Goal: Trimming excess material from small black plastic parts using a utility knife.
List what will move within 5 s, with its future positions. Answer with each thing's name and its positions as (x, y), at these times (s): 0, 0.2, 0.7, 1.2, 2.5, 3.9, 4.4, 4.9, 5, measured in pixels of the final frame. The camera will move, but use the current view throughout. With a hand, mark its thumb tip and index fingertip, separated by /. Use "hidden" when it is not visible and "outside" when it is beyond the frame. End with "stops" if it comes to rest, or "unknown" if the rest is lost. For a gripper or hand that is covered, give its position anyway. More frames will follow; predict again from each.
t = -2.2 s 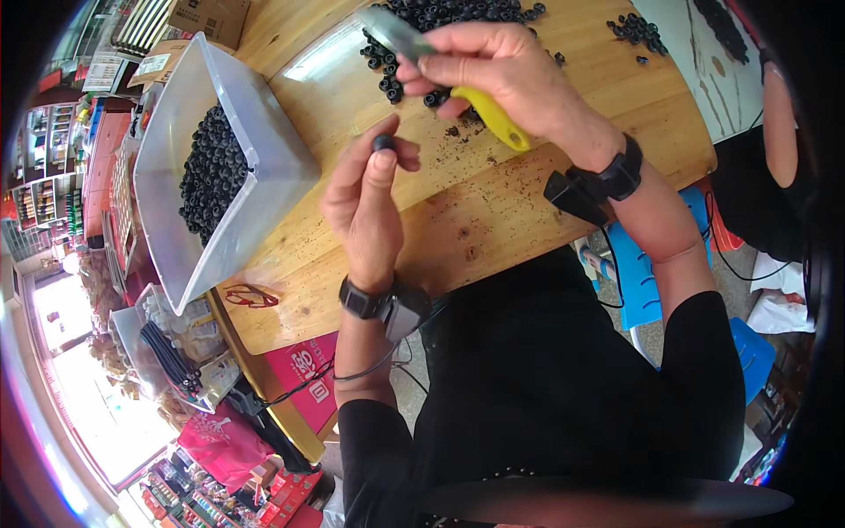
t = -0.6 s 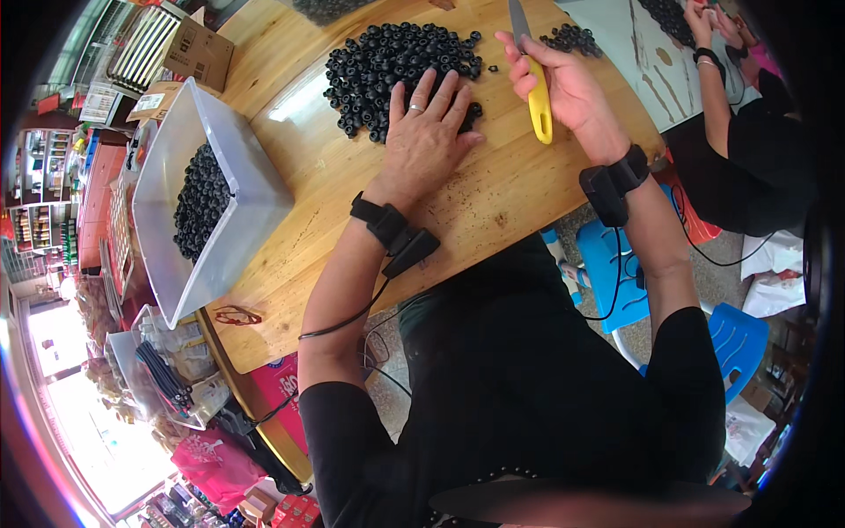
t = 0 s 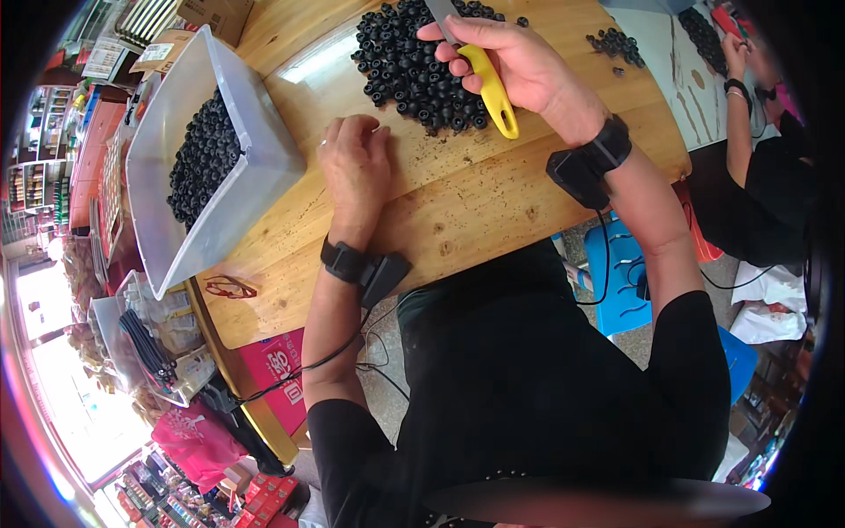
yellow-handled knife: (469, 53) (445, 50) (436, 69) (414, 86) (421, 76) (420, 82) (404, 96) (400, 107) (409, 106)
small black plastic part: hidden hidden (393, 105) (386, 108) (380, 107) (400, 118) (409, 124) stops
left hand: (382, 134)/(373, 124) (402, 120)/(392, 106) (396, 116)/(390, 96) (396, 118)/(369, 81) (381, 119)/(374, 93) (414, 132)/(405, 103) (415, 137)/(405, 109) stops
right hand: (456, 21)/(428, 34) (426, 16)/(402, 35) (417, 54)/(395, 64) (405, 113)/(391, 94) (406, 105)/(390, 83) (418, 88)/(395, 69) (417, 110)/(397, 95) (413, 120)/(387, 109) (412, 114)/(391, 104)

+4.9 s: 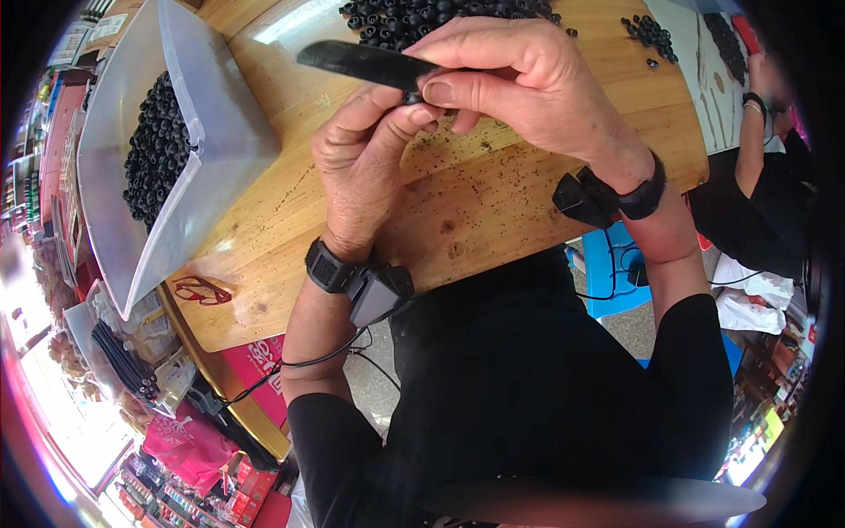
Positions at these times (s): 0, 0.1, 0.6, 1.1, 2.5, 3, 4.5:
yellow-handled knife: (425, 77) (433, 76) (443, 67) (437, 61) outside (518, 17) (445, 64)
small black plastic part: (412, 96) (418, 97) (415, 97) (433, 107) hidden hidden hidden
small black plastic part: hidden hidden hidden hidden hidden (427, 74) (406, 81)
left hand: (426, 113)/(422, 80) (428, 113)/(425, 82) (429, 118)/(423, 75) (439, 128)/(436, 77) (452, 115)/(440, 103) (432, 90)/(426, 64) (435, 99)/(396, 50)
right hand: (441, 97)/(407, 79) (437, 87)/(409, 70) (451, 79)/(420, 62) (458, 66)/(432, 57) outside outside (445, 57)/(412, 45)

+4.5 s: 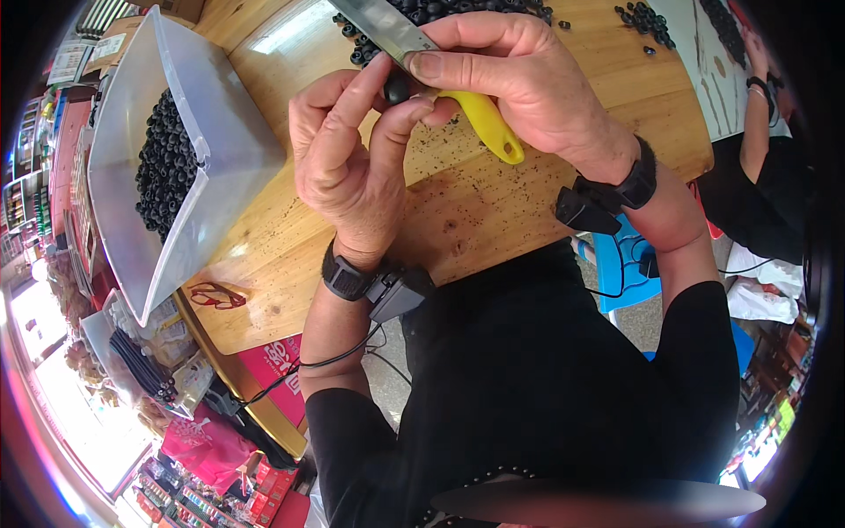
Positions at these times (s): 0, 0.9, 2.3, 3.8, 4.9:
yellow-handled knife: (433, 69) (421, 74) (438, 48) (424, 67) (407, 59)
left hand: (427, 104)/(383, 60) (413, 107)/(368, 74) (409, 113)/(388, 69) (407, 109)/(396, 68) (395, 90)/(408, 72)
right hand: (433, 62)/(400, 52) (425, 76)/(392, 60) (452, 60)/(413, 39) (435, 82)/(410, 73) (438, 68)/(403, 50)

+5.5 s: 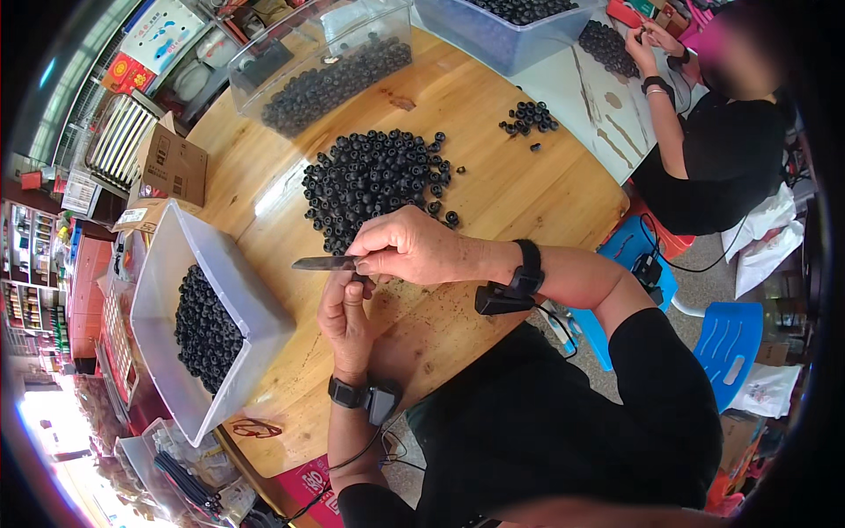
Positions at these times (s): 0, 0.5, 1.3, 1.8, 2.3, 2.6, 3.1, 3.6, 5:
yellow-handled knife: (354, 263) (348, 266) (357, 266) (359, 259) (363, 245) (409, 195) (421, 194) (427, 189) (360, 239)
small black plastic part: (357, 277) (356, 279) (355, 281) (355, 284) (355, 280) (311, 297) hidden hidden hidden
left hand: (355, 286)/(354, 266) (351, 286)/(345, 266) (355, 289)/(350, 270) (349, 292)/(352, 268) (348, 289)/(356, 264) (313, 305)/(296, 289) (252, 313)/(238, 300) (431, 268)/(433, 260) (348, 274)/(341, 253)
right hand: (360, 269)/(357, 267) (359, 270)/(348, 260) (362, 272)/(349, 268) (365, 267)/(353, 263) (364, 251)/(348, 244) (376, 170)/(362, 167) (378, 157)/(364, 156) (376, 156)/(364, 154) (368, 249)/(352, 238)

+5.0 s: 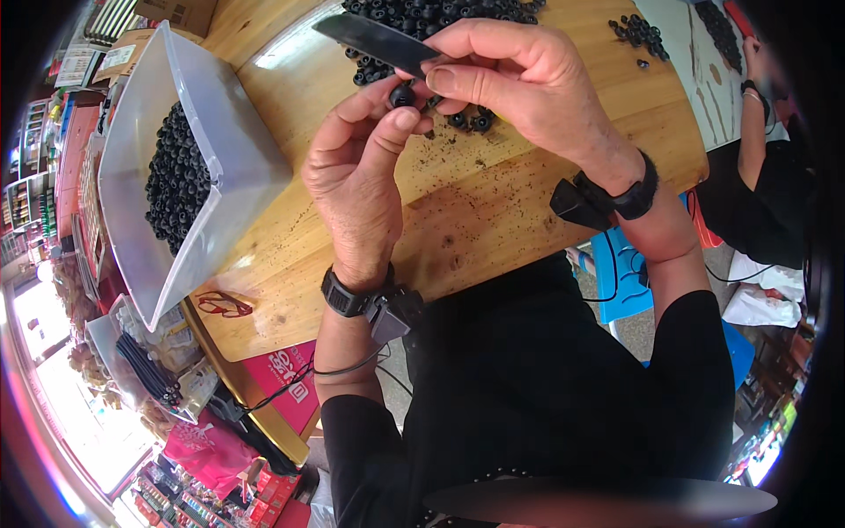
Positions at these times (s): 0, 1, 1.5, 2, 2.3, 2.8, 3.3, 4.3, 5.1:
yellow-handled knife: (429, 62) (427, 77) (432, 93) (423, 92) (417, 78) (448, 74) (446, 63) (464, 61) (431, 70)
small black plastic part: (401, 96) (417, 114) (416, 113) (414, 111) (419, 112) (441, 99) (437, 88) (434, 76) (395, 91)
left hand: (395, 108)/(392, 77) (421, 132)/(411, 90) (422, 131)/(410, 101) (419, 131)/(408, 99) (423, 124)/(415, 96) (442, 112)/(433, 86) (444, 104)/(438, 82) (446, 93)/(433, 71) (394, 110)/(393, 75)
right hand: (439, 78)/(416, 60) (443, 99)/(426, 91) (428, 104)/(410, 89) (440, 104)/(419, 89) (429, 91)/(414, 78) (446, 77)/(429, 74) (451, 70)/(428, 65) (464, 60)/(441, 48) (439, 84)/(409, 61)

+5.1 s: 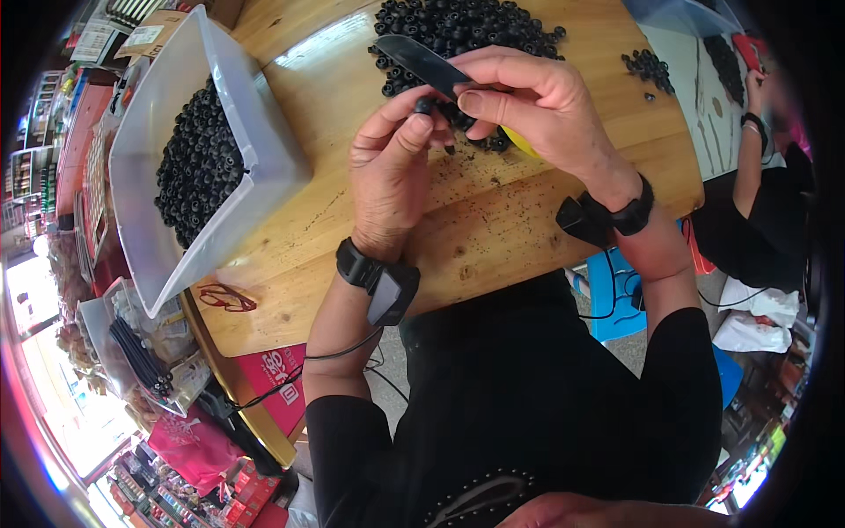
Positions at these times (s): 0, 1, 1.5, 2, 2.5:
yellow-handled knife: (462, 90) (465, 100) (464, 97) (457, 115) (471, 87)
small black plastic part: (425, 106) (445, 122) (445, 123) (434, 123) (437, 122)
left hand: (422, 123)/(424, 90) (446, 136)/(445, 106) (443, 137)/(441, 110) (438, 135)/(432, 106) (434, 135)/(441, 97)
right hand: (468, 104)/(443, 79) (460, 106)/(441, 100) (458, 101)/(440, 94) (458, 117)/(434, 108) (465, 86)/(446, 85)

